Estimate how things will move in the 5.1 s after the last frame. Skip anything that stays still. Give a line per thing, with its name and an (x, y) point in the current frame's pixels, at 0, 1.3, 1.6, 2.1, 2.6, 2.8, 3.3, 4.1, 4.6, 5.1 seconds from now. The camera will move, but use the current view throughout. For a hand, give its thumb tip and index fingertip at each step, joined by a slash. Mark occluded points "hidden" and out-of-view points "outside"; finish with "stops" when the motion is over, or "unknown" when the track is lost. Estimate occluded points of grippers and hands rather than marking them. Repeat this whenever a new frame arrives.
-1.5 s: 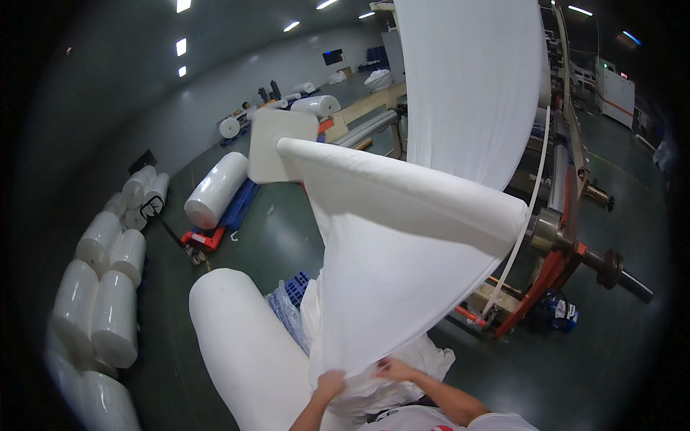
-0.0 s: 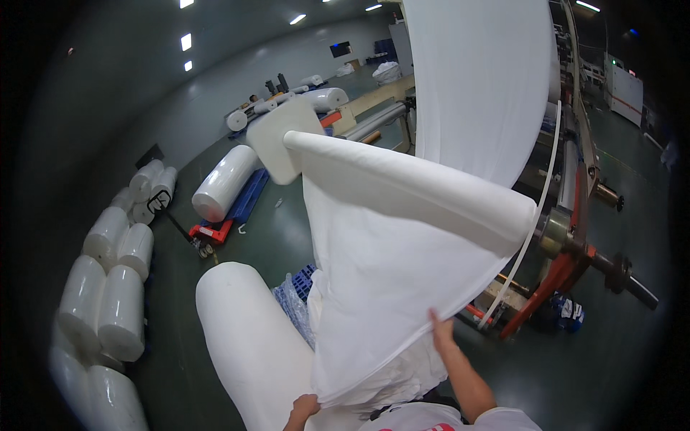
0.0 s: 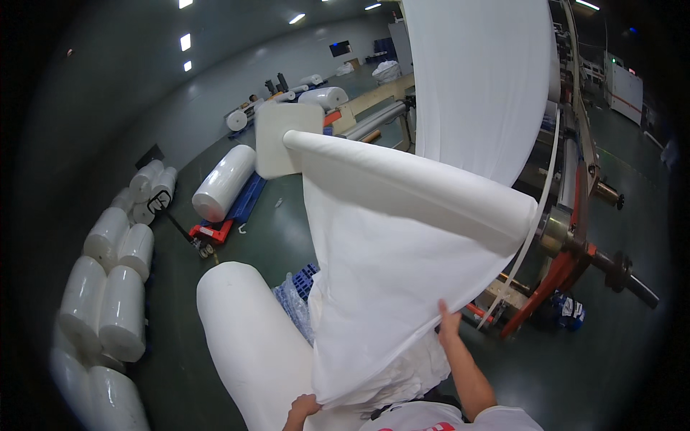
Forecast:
left hand: (323, 401)/(316, 396) (329, 391)/(327, 388) (338, 380)/(324, 367) (321, 399)/(316, 392) (362, 367)/(359, 361) (321, 391)/(318, 386) (378, 356)/(371, 346) (376, 360)/(371, 353) (360, 374)/(348, 361) (330, 397)/(325, 391)
right hand: (431, 310)/(436, 306) (392, 348)/(398, 343) (399, 330)/(404, 323) (429, 311)/(432, 307) (355, 396)/(351, 389) (412, 330)/(415, 323) (360, 383)/(357, 375) (364, 382)/(364, 373) (401, 328)/(404, 324) (437, 308)/(438, 306)

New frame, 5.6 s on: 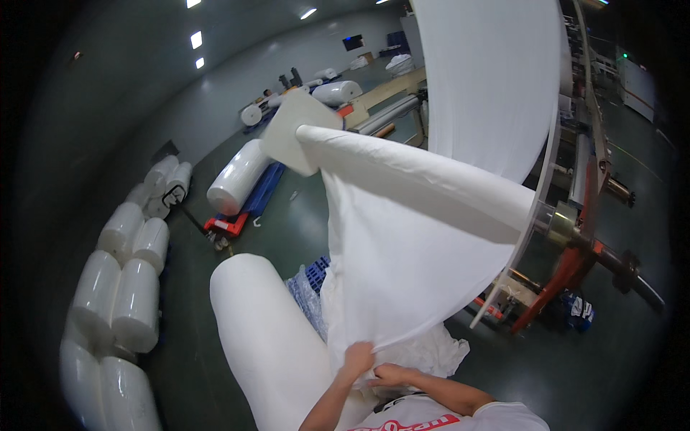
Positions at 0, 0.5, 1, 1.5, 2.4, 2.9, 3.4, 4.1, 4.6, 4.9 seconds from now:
long white fabric sheet: (404, 267) (407, 261) (405, 263) (404, 261) (402, 267) (397, 261) (412, 258) (410, 258) (402, 265) (420, 252)
left hand: (380, 351)/(375, 347) (382, 353)/(366, 334) (329, 386)/(318, 374) (361, 360)/(361, 358) (339, 384)/(333, 377) (372, 351)/(370, 346) (388, 346)/(375, 331) (383, 353)/(369, 335) (342, 392)/(335, 380) (405, 339)/(396, 329)
right hand: (379, 376)/(381, 367) (389, 345)/(391, 342) (437, 299)/(441, 296) (391, 362)/(395, 351) (446, 299)/(447, 296) (372, 369)/(375, 360) (385, 337)/(387, 332) (393, 332)/(395, 328) (446, 288)/(446, 289) (373, 358)/(374, 351)

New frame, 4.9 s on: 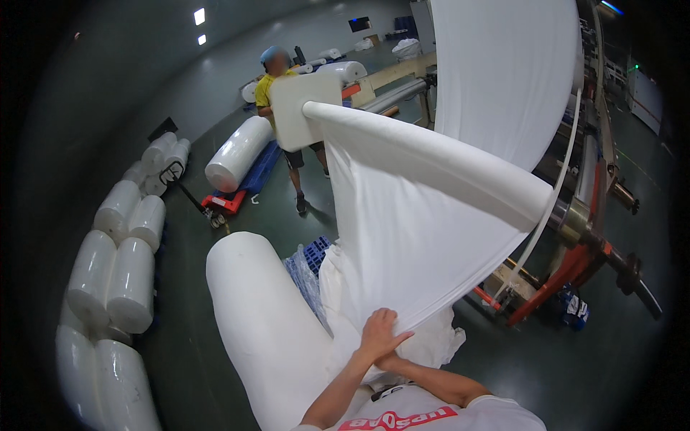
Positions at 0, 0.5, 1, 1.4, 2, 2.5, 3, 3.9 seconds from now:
long white fabric sheet: (410, 242) (392, 248) (394, 252) (408, 241) (394, 253) (401, 253) (392, 252) (384, 253)
left hand: (396, 332)/(386, 321) (337, 367)/(329, 356) (339, 375)/(336, 371) (400, 338)/(387, 326) (354, 359)/(343, 349) (337, 380)/(331, 374) (374, 346)/(371, 340) (329, 375)/(326, 371)
right hand: (364, 351)/(364, 344) (415, 295)/(419, 293) (408, 317)/(412, 314) (380, 347)/(382, 343) (404, 312)/(407, 313) (433, 300)/(432, 299) (358, 376)/(360, 365) (414, 311)/(417, 307)

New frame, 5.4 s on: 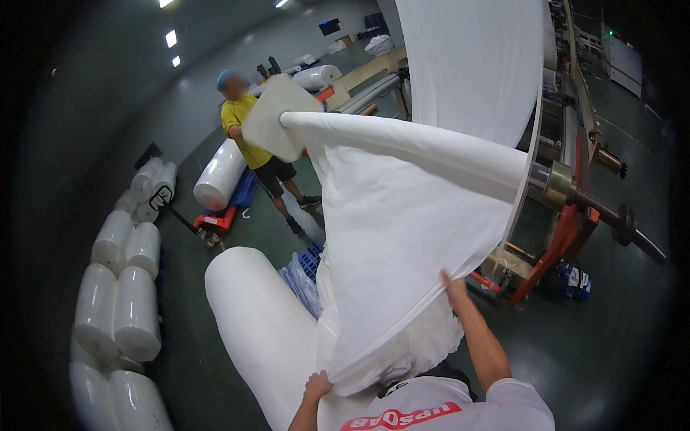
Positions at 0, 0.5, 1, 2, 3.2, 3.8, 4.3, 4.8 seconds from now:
long white fabric sheet: (390, 250) (391, 246) (415, 229) (382, 233) (390, 248) stops
left hand: (332, 383)/(324, 376) (364, 346)/(361, 341) (388, 334)/(371, 317) (356, 377)/(352, 379) (363, 392)/(357, 389) (364, 388)/(359, 384) (361, 362)/(360, 355) (310, 324)/(322, 313)
right hand: (439, 275)/(441, 271) (369, 368)/(373, 359) (384, 331)/(381, 322) (362, 288)/(364, 285) (381, 368)/(387, 364) (372, 357)/(382, 357) (369, 320)/(364, 320) (387, 330)/(389, 327)

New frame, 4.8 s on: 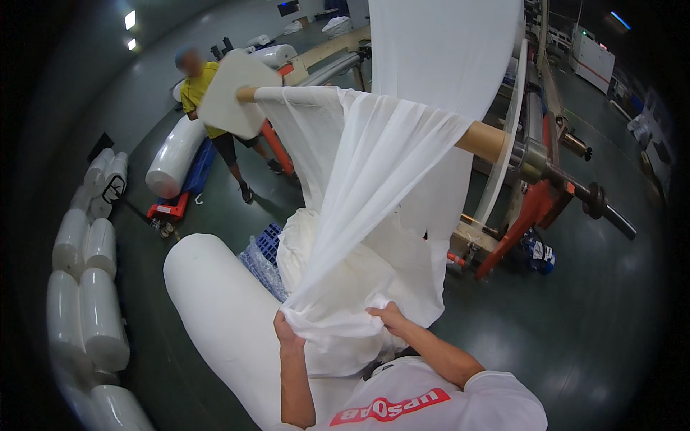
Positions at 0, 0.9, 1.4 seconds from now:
long white fabric sheet: (361, 221) (361, 233) (389, 213)
left hand: (287, 310)/(298, 297) (325, 388)/(321, 386) (340, 381)/(335, 380)
right hand: (367, 309)/(368, 305) (423, 239)/(404, 236) (336, 278)/(340, 283)

